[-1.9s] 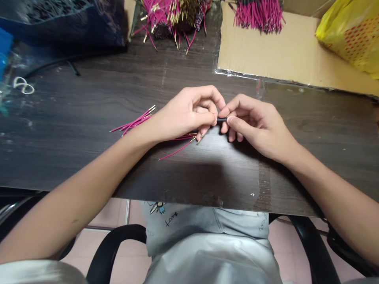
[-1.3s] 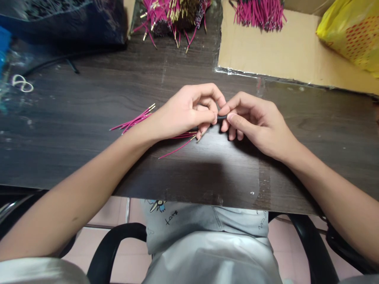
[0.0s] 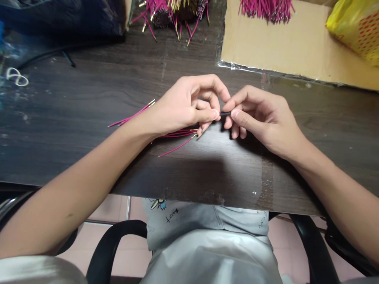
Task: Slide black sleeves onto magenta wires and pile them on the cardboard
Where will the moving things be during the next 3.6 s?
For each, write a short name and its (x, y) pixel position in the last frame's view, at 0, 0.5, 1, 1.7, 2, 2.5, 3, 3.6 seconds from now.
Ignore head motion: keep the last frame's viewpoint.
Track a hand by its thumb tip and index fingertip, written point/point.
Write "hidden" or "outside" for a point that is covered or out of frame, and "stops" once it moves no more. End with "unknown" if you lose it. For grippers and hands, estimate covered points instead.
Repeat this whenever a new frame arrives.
black sleeve: (226, 114) (226, 107) (234, 102) (235, 103) (246, 92) outside hidden hidden
magenta wire: hidden (218, 110) (224, 103) (223, 106) (225, 101) (262, 16) hidden hidden
left hand: (234, 121)/(228, 106) (226, 113)/(226, 102) (228, 104)/(221, 108) (227, 102)/(216, 117) (225, 104)/(218, 119) (206, 88)/(212, 90) (173, 64)/(185, 69) (145, 53)/(152, 67)
right hand: (226, 113)/(226, 114) (230, 108)/(224, 115) (233, 104)/(231, 114) (230, 111)/(230, 112) (232, 100)/(234, 99) (259, 0)/(259, 30) outside/(252, 5) (205, 137)/(205, 135)

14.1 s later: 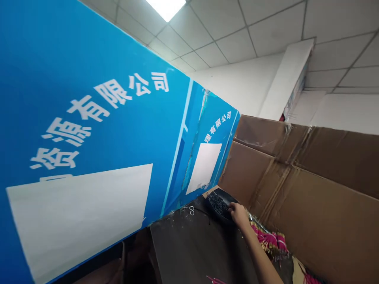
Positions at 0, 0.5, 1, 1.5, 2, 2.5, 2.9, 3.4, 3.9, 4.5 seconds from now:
right hand: (226, 208)/(229, 208) (223, 204)/(223, 205) outside outside outside outside outside outside outside outside

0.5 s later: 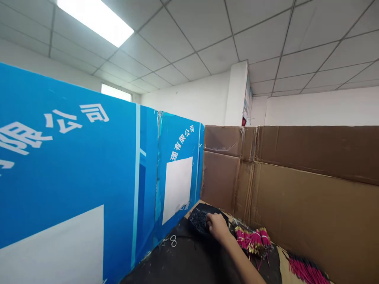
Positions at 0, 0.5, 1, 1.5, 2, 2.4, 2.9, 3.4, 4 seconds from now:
right hand: (209, 221)/(209, 221) outside outside outside outside outside outside outside outside

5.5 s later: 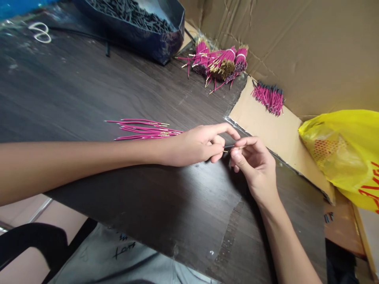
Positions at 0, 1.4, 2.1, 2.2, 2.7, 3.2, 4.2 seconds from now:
black sleeve: (230, 146) (231, 152) (232, 153) (232, 153) (232, 154) (231, 154) (233, 150)
right hand: (232, 152)/(236, 148) (232, 150)/(233, 156) (235, 150)/(236, 157) (234, 150)/(236, 158) (236, 149)/(233, 155) (234, 152)/(231, 152) (235, 149)/(237, 148)

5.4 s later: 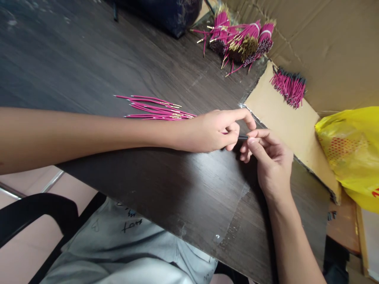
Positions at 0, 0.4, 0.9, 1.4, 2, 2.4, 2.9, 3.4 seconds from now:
black sleeve: (244, 137) (243, 138) (246, 138) (267, 133) (278, 133) (270, 131) (275, 130) (275, 129)
magenta wire: (238, 137) (238, 137) (242, 138) (255, 133) stops
left hand: (234, 140)/(252, 135) (237, 141)/(252, 136) (242, 140)/(253, 138) (249, 137)/(239, 151) (247, 138)/(233, 151) stops
right hand: (248, 139)/(247, 139) (244, 139)/(245, 141) (248, 137)/(249, 142) (269, 135)/(270, 138) (262, 133)/(256, 138) (260, 133)/(261, 128) (262, 133)/(275, 133) (261, 133)/(273, 139)

